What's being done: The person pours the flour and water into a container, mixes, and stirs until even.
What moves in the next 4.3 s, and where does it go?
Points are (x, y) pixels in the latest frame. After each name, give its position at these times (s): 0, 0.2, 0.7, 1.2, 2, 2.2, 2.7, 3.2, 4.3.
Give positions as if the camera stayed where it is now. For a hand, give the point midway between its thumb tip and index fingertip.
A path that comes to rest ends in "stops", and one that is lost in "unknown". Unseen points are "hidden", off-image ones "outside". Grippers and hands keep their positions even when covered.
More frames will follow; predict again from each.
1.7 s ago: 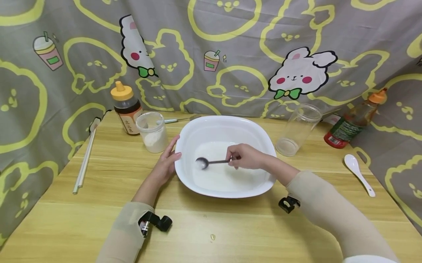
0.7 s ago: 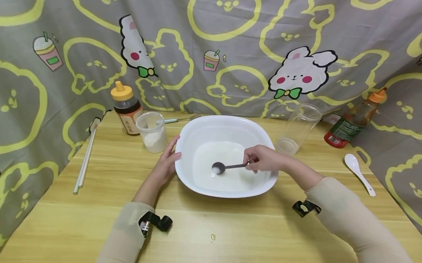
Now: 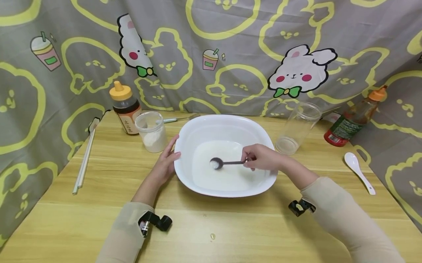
dark brown long-handled spoon: (231, 163) (241, 170) (232, 153) (247, 168) (239, 169) (249, 158) (233, 169) (235, 152) (236, 170)
right hand: (246, 165) (255, 167) (244, 157) (261, 164) (254, 165) (261, 156) (249, 166) (248, 155) (251, 167)

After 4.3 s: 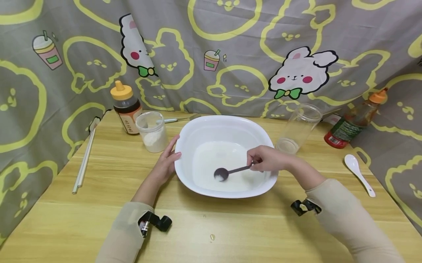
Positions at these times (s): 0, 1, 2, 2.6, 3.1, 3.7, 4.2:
dark brown long-handled spoon: (237, 170) (245, 173) (231, 179) (245, 148) (225, 174) (254, 150) (219, 152)
right hand: (252, 168) (259, 168) (246, 175) (255, 150) (240, 172) (265, 150) (228, 156)

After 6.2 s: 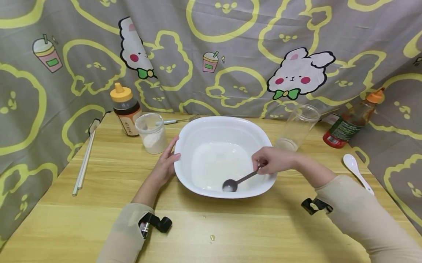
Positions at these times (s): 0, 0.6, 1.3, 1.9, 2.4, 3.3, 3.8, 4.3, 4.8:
dark brown long-handled spoon: (245, 178) (230, 158) (243, 154) (250, 152) (259, 139) (299, 131) (308, 154) (307, 168) (304, 171)
right hand: (258, 172) (243, 160) (253, 156) (261, 155) (275, 144) (324, 145) (330, 167) (327, 179) (324, 182)

